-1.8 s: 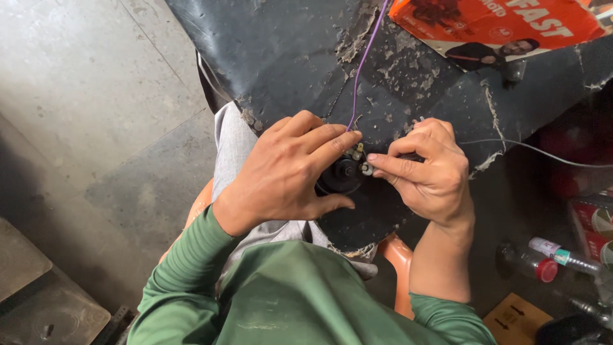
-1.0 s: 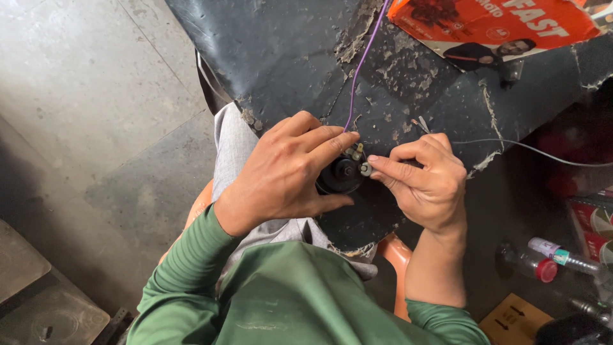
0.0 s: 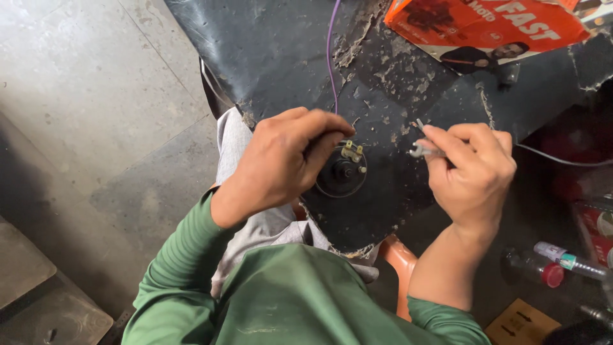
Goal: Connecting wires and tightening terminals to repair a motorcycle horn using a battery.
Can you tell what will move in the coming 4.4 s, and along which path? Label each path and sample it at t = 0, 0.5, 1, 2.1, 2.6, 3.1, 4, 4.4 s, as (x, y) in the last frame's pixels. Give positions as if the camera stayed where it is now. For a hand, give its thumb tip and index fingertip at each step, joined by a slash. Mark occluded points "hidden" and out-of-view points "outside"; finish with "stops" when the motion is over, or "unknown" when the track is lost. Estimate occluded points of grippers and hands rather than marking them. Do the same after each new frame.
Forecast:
black round motorcycle horn: (342, 171) (342, 171) (342, 171) (350, 175) (349, 177) stops
small silver wrench: (425, 151) (421, 145) (377, 185) (380, 177) (374, 172) stops
purple wire: (329, 59) (362, 64) (366, 62) (356, 65) (360, 68) (370, 72) (378, 73) (378, 71)
grey wire: (542, 153) (544, 146) (539, 152) (519, 142) stops
left hand: (341, 144)/(348, 127) (357, 145)/(356, 135) (355, 142)/(356, 130) (358, 133)/(355, 125) (358, 133)/(353, 126) (362, 142)/(360, 134) (360, 150)/(365, 139) (358, 152)/(365, 141)
right hand: (422, 145)/(426, 135) (427, 136)/(426, 135) (383, 153)/(381, 150) (380, 182)/(383, 161) (373, 176)/(374, 159) (377, 175)/(374, 160) (392, 167)/(378, 163) (391, 167)/(378, 163)

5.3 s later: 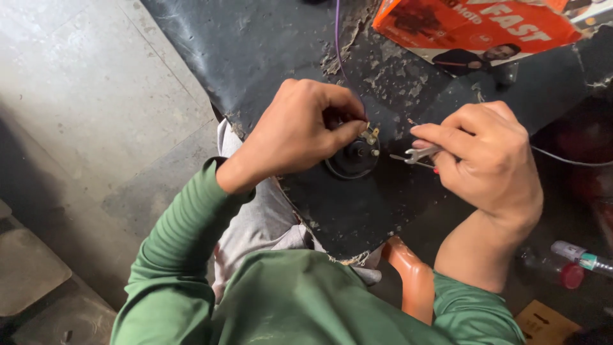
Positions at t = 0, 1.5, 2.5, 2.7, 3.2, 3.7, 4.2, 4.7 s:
small silver wrench: (422, 152) (392, 177) (386, 172) (386, 172) (423, 138) (408, 160) (388, 155) (381, 156)
purple wire: (339, 58) (351, 54) (352, 54) (352, 54) (344, 47) (312, 21) hidden hidden
grey wire: (550, 155) (544, 167) (541, 167) (541, 168) (553, 149) (520, 131) stops
left hand: (360, 123)/(360, 111) (368, 135)/(368, 127) (369, 136)/(367, 129) (368, 137)/(367, 129) (360, 127)/(359, 115) (337, 159)/(299, 138) (357, 193)/(381, 157) (356, 193)/(384, 159)
right hand: (426, 150)/(418, 134) (393, 159)/(393, 144) (395, 162)/(390, 143) (394, 163)/(390, 144) (419, 136)/(428, 117) (407, 164)/(417, 145) (391, 159)/(397, 145) (392, 157)/(388, 147)

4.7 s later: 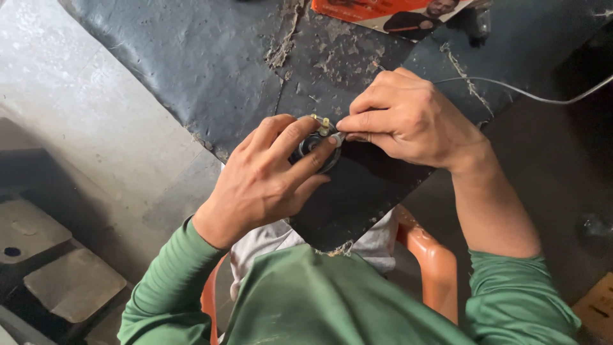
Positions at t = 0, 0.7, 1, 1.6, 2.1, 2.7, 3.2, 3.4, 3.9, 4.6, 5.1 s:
black round motorcycle horn: (315, 145) (316, 146) (316, 147) (319, 147) (309, 147) (315, 148) (320, 138) (322, 136) (323, 134) (323, 136) (313, 159)
small silver wrench: (342, 137) (344, 145) (343, 146) (349, 138) (348, 138) (343, 138) (342, 137) (343, 135) (345, 134) (346, 135) (434, 192)
left hand: (320, 181)/(335, 141) (321, 181)/(335, 143) (321, 183)/(335, 146) (322, 184)/(329, 134) (326, 171)/(323, 138) (333, 149)/(329, 138) (336, 153)/(340, 140) (334, 152)/(341, 139) (339, 150)/(340, 138) (339, 149)/(339, 138) (317, 158)/(294, 111)
right hand: (356, 136)/(345, 127) (355, 148)/(346, 135) (363, 145)/(346, 137) (362, 139)/(353, 127) (357, 142)/(350, 128) (365, 137)/(345, 126) (364, 139)/(346, 129) (357, 144)/(347, 128) (360, 140)/(350, 126) (365, 135)/(353, 124) (389, 170)/(400, 155)

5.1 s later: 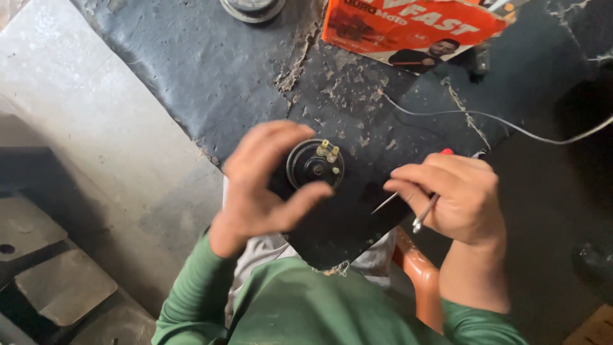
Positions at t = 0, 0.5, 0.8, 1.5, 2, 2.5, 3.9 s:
black round motorcycle horn: (315, 167) (315, 167) (315, 167) (315, 167) (315, 167) (315, 167) (577, 95)
small silver wrench: (425, 212) (394, 138) (391, 194) (377, 187) (367, 189) (364, 188) hidden
purple wire: hidden outside (303, 52) (296, 48) (299, 51) (300, 53) outside
grey wire: (498, 119) (529, 102) (491, 114) (500, 109) (495, 114) (494, 111) outside
left hand: (320, 171)/(303, 127) (254, 21)/(250, 21) (333, 131)/(336, 125) (335, 133)/(335, 120) (334, 143)/(337, 126) (331, 144)/(336, 125) (299, 140)/(299, 122)
right hand: (385, 189)/(396, 176) (394, 117)/(397, 111) (373, 150)/(373, 146) (357, 153)/(360, 151) (361, 156)/(357, 149) (360, 156)/(356, 149) (535, 101)/outside

